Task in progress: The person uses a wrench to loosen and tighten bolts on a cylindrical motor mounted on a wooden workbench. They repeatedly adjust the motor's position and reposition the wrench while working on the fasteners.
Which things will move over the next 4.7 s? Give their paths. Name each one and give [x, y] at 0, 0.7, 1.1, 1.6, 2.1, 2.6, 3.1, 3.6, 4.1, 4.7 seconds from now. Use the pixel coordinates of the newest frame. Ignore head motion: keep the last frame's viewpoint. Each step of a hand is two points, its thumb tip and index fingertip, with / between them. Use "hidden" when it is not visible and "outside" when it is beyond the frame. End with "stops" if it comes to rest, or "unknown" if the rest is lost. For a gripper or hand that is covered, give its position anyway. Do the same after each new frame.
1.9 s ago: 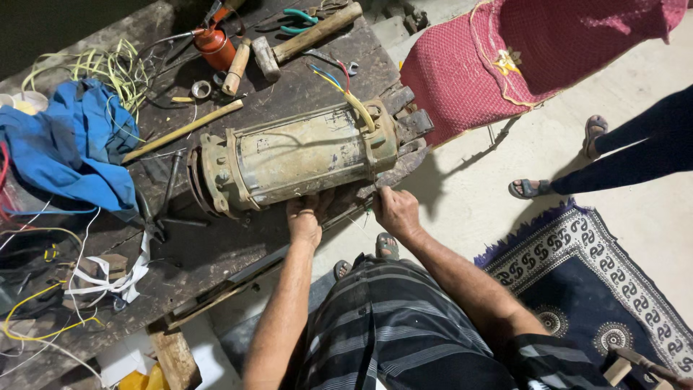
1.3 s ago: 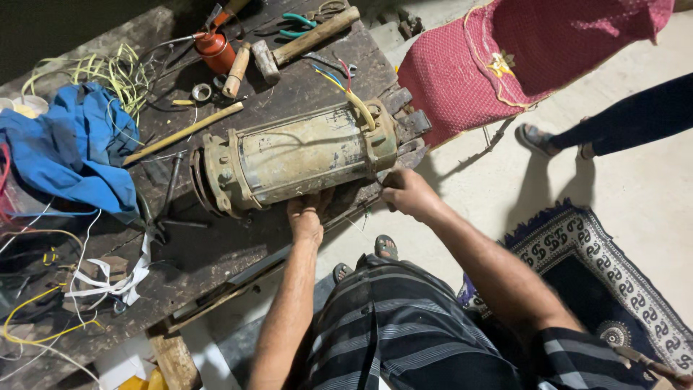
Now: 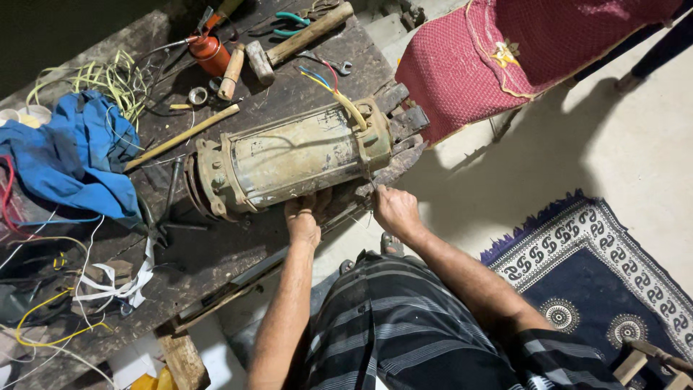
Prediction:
beige cylindrical electric motor: [295, 157] [294, 156] [296, 156] [311, 150] [311, 150] [311, 150] [313, 152] [300, 157] [258, 160] [237, 172]
small steel open-end wrench: [374, 185] [375, 181] [377, 190] [410, 176] [406, 191] [438, 136] [381, 75] [387, 121] [331, 181] [353, 114]
left hand: [311, 192]/[304, 183] [315, 193]/[309, 185] [316, 195]/[304, 185] [327, 210]/[324, 204] [252, 229]/[249, 220] [205, 233]/[201, 232] [184, 190]/[185, 190] [155, 149]/[159, 149] [144, 89]/[135, 92] [205, 256]/[197, 249]
right hand: [375, 194]/[382, 197] [377, 192]/[383, 194] [374, 197]/[378, 204] [405, 191]/[415, 198] [404, 198]/[400, 203] [440, 137]/[430, 145] [382, 81]/[376, 88] [387, 124]/[383, 130] [333, 183]/[334, 188] [350, 124]/[343, 133]

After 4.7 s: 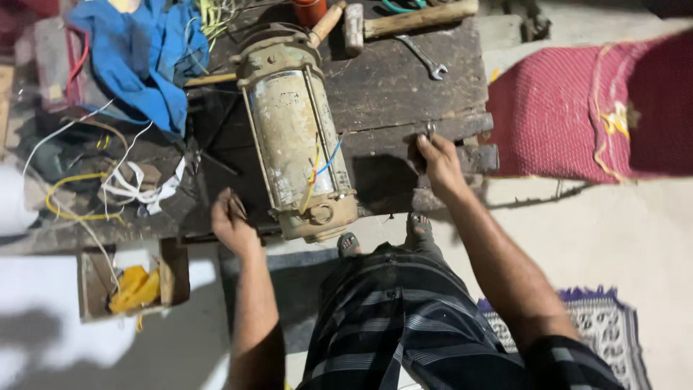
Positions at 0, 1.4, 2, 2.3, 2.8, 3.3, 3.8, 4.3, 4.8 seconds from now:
beige cylindrical electric motor: [295, 135] [300, 144] [337, 151] [354, 169] [364, 177] [355, 179] [348, 162] [350, 136] [350, 139]
small steel open-end wrench: [430, 132] [295, 22] [429, 64] [478, 130] [470, 187] [438, 189] [432, 135] [400, 66] [412, 90]
left hand: [234, 201]/[230, 192] [298, 220]/[292, 215] [246, 208]/[253, 204] [244, 186]/[256, 182] [256, 166]/[268, 161] [244, 188]/[257, 181] [238, 159]/[250, 163] [252, 119]/[256, 127] [247, 105]/[247, 105]
right hand: [422, 140]/[410, 145] [293, 26]/[289, 39] [425, 69]/[422, 88] [475, 127]/[460, 140] [484, 175]/[475, 170] [445, 159]/[451, 158] [435, 110]/[440, 125] [406, 69]/[416, 61] [419, 95]/[429, 89]

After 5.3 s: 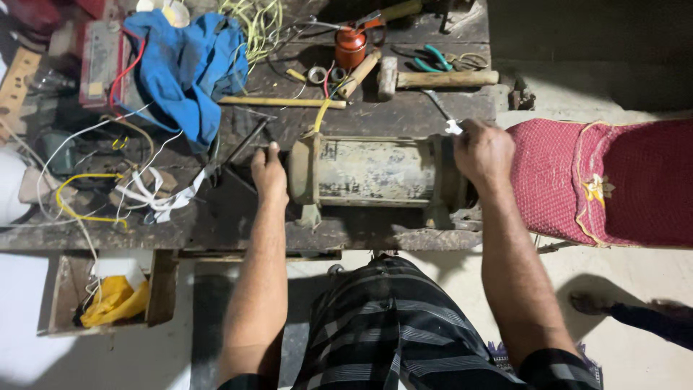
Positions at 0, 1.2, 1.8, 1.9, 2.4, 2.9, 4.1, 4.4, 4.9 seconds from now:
small steel open-end wrench: [455, 129] [377, 215] [372, 211] [372, 211] [373, 208] [373, 210] [368, 211] [366, 212] [361, 213]
left hand: [275, 142]/[278, 151] [306, 203]/[307, 194] stops
right hand: [458, 133]/[463, 125] [389, 213]/[380, 199] [388, 213]/[383, 198] [388, 212]/[382, 198] [388, 206]/[383, 195] [394, 211]/[381, 192] [388, 203]/[377, 190] [383, 208]/[373, 197] [383, 209]/[372, 192]

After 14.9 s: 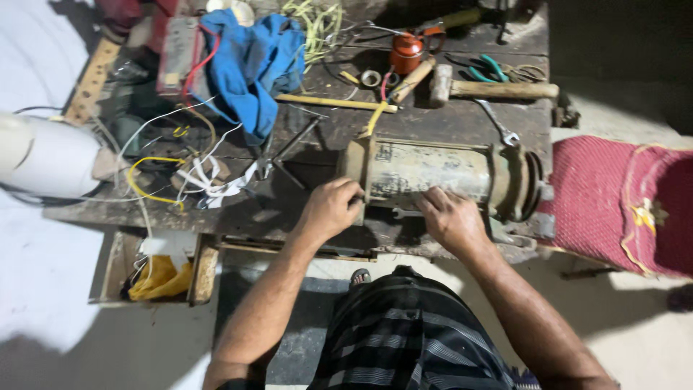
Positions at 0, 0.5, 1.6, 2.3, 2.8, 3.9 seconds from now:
beige cylindrical electric motor: [436, 177] [439, 178] [437, 174] [434, 174] [433, 173] [451, 174]
small steel open-end wrench: [407, 213] [411, 212] [407, 213] [405, 212] [401, 211] [511, 222]
left hand: [361, 201]/[359, 194] [362, 204]/[360, 196] [365, 203]/[362, 196] [363, 202]/[362, 194] [364, 202]/[364, 194] [391, 203]/[387, 188]
right hand: [431, 210]/[419, 197] [433, 212]/[423, 195] [432, 208]/[421, 196] [430, 205]/[416, 196] [421, 208]/[417, 198] [518, 230]/[519, 222]

